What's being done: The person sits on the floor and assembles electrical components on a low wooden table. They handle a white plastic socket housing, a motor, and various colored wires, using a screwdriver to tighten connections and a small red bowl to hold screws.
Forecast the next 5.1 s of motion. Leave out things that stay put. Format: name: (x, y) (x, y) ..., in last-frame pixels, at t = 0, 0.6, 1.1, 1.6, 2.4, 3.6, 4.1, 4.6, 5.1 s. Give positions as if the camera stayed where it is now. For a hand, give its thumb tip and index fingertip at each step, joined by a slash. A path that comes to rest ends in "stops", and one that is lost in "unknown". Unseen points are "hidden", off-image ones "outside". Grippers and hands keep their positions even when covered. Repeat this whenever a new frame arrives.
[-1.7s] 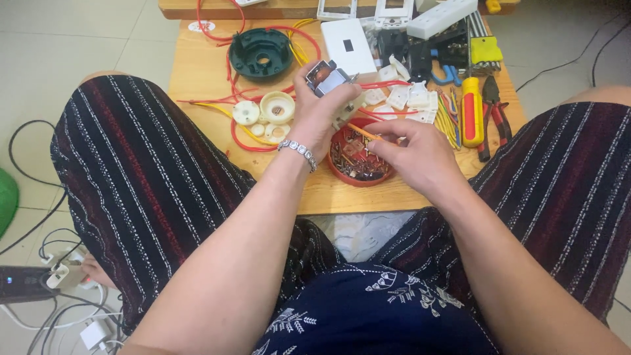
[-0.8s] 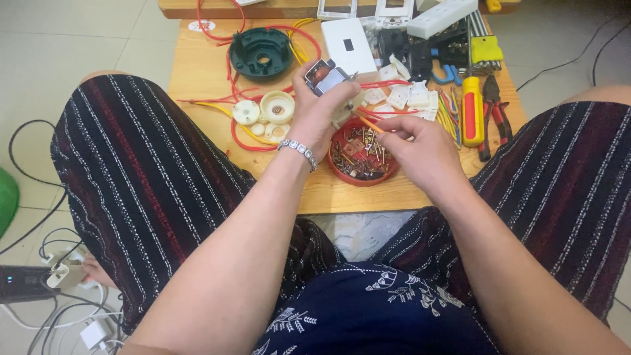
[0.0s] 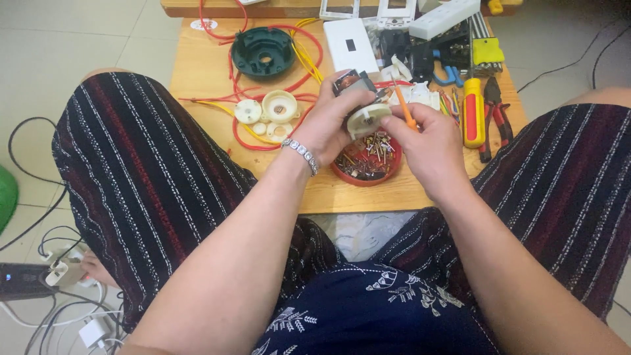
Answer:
small metal electric motor with wires: (355, 92) (364, 119) (357, 120) (278, 120) (347, 114) (338, 103) (336, 99) (342, 95) (342, 97)
thin orange screwdriver: (407, 114) (441, 118) (425, 120) (420, 118) (387, 121) (371, 123) (374, 125) (382, 129) (381, 127)
round cream plastic motor cover: (368, 119) (408, 92) (381, 93) (277, 99) (277, 108) stops
left hand: (374, 92)/(351, 71) (382, 75)/(375, 82) (381, 80)/(371, 80) (288, 99)/(277, 98) (352, 75)/(350, 97) (327, 70)/(341, 86) (336, 73)/(334, 80) (367, 77)/(336, 73) (369, 81)/(338, 77)
right hand: (381, 123)/(386, 115) (425, 96)/(421, 111) (410, 97)/(404, 113) (407, 100)/(395, 116) (381, 133)/(382, 116) (376, 133)/(367, 119) (383, 126)/(371, 123) (385, 126)/(370, 122) (382, 140)/(374, 128)

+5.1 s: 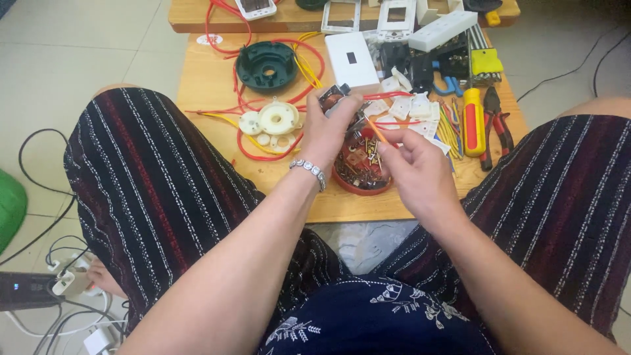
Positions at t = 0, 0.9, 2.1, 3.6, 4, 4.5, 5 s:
left hand: (368, 92)/(338, 87) (358, 88)/(324, 85) (347, 89)/(325, 90) (342, 93)/(328, 90) (342, 91)/(330, 86) (350, 95)/(329, 88) (356, 92)/(324, 89)

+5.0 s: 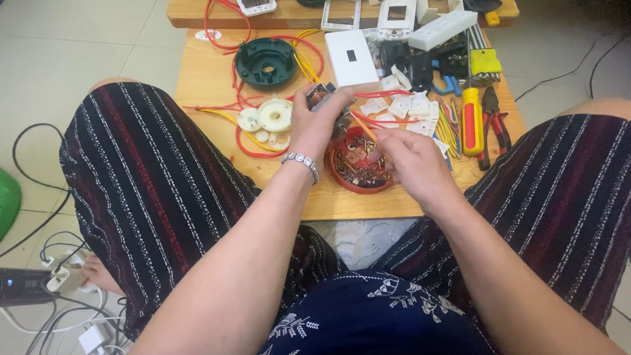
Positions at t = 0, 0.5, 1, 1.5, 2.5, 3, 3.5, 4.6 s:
small metal electric motor with wires: (329, 106) (328, 106) (331, 108) (332, 107) (367, 113) (352, 106) (325, 104) (323, 103)
thin orange screwdriver: (371, 135) (370, 135) (372, 132) (372, 134) (414, 128) (406, 122) (393, 147) (390, 128)
left hand: (355, 88)/(323, 85) (350, 86)/(321, 83) (335, 78)/(326, 81) (328, 80)/(322, 80) (374, 93)/(369, 84) (355, 78)/(349, 74) (312, 70)/(309, 78) (306, 73)/(311, 79)
right hand: (380, 138)/(367, 139) (378, 138)/(367, 136) (379, 141)/(372, 134) (372, 150)/(372, 132) (383, 129)/(383, 132) (380, 138)/(382, 141) (384, 163)/(382, 162) (379, 137)/(381, 134)

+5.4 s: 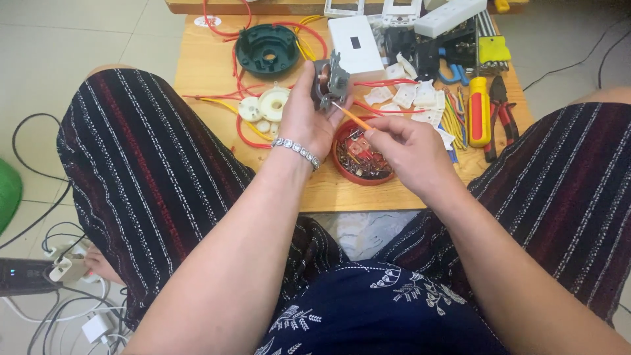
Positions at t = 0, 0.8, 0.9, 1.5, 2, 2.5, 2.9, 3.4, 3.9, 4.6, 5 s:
small metal electric motor with wires: (329, 83) (336, 92) (338, 92) (334, 94) (333, 93) (336, 93) stops
thin orange screwdriver: (365, 125) (361, 134) (368, 140) (362, 135) (364, 135) (372, 130) (373, 130) (372, 130) (370, 129) (375, 131) (372, 134)
left hand: (307, 64)/(326, 68) (316, 64)/(332, 71) (320, 64)/(327, 65) (324, 61)/(316, 68) (321, 63)/(312, 70) (323, 62)/(317, 71) (327, 63)/(320, 69) (324, 66)/(318, 72) (323, 62)/(315, 70) (326, 66)/(321, 63) (331, 61)/(319, 66)
right hand: (372, 139)/(365, 131) (370, 135)/(363, 145) (370, 134)/(354, 139) (362, 144)/(359, 133) (367, 150)/(365, 129) (372, 146)/(368, 129) (374, 144)/(373, 123) (376, 142)/(373, 123) (382, 133)/(373, 134) (377, 147)/(372, 130) (369, 145)/(369, 135)

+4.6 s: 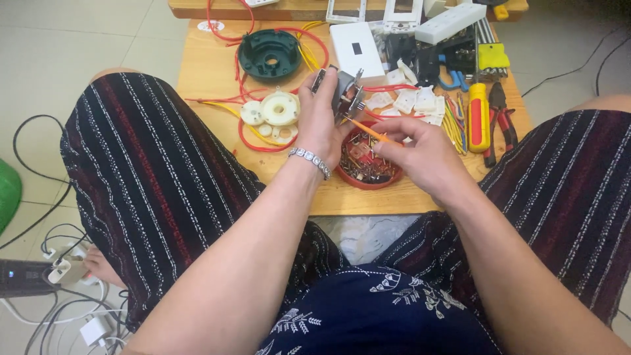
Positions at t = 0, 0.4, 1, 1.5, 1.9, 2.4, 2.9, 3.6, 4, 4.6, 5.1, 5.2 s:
small metal electric motor with wires: (340, 94) (341, 97) (343, 97) (345, 97) (343, 94) (360, 95) (370, 100) (371, 102) (369, 103) (368, 104) (364, 101) (363, 99)
thin orange screwdriver: (377, 135) (374, 138) (374, 138) (374, 137) (378, 135) (411, 137) (412, 140) (412, 139) (409, 142) (407, 148) stops
left hand: (329, 71)/(324, 67) (334, 66)/(321, 71) (339, 67)/(324, 70) (342, 66)/(326, 70) (338, 64)/(323, 68) (363, 82)/(348, 69) (385, 88)/(362, 76) (386, 88)/(359, 77) (382, 85)/(356, 78) (381, 87)/(355, 80) (375, 80)/(349, 75) (374, 80)/(347, 75)
right hand: (379, 151)/(374, 134) (371, 149)/(370, 139) (378, 149)/(368, 143) (374, 150)/(371, 135) (376, 148)/(372, 140) (386, 125)/(376, 128) (381, 129)/(385, 131) (382, 129)/(383, 131) (379, 130)/(387, 129) (380, 128)/(384, 131) (384, 124)/(385, 129) (386, 122)/(385, 126)

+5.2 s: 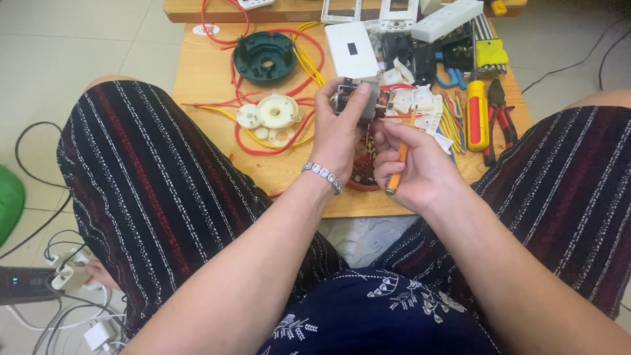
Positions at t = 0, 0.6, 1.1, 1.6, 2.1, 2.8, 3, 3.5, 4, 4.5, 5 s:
small metal electric motor with wires: (361, 101) (358, 99) (355, 96) (351, 96) (348, 95) (361, 99) (366, 103) (371, 107) (341, 93) (323, 95) (330, 98)
thin orange screwdriver: (402, 152) (401, 148) (399, 150) (397, 149) (397, 150) (404, 146) (407, 145) (409, 141) (399, 141) (357, 138) (361, 136)
left hand: (371, 81)/(344, 76) (367, 80)/(340, 75) (365, 77)/(338, 74) (359, 73)/(334, 73) (345, 83)/(330, 74) (372, 81)/(346, 75) (379, 88)/(353, 79) (386, 94)/(359, 84) (335, 75)/(321, 76) (292, 74)/(314, 77) (307, 72)/(325, 82)
right hand: (384, 123)/(383, 127) (386, 122)/(376, 123) (381, 124)/(369, 124) (379, 122)/(368, 119) (380, 127)/(368, 121) (374, 128)/(375, 127) (376, 129)/(383, 129) (378, 133)/(386, 134) (379, 137)/(377, 127) (359, 155)/(353, 137) (367, 150)/(360, 138)

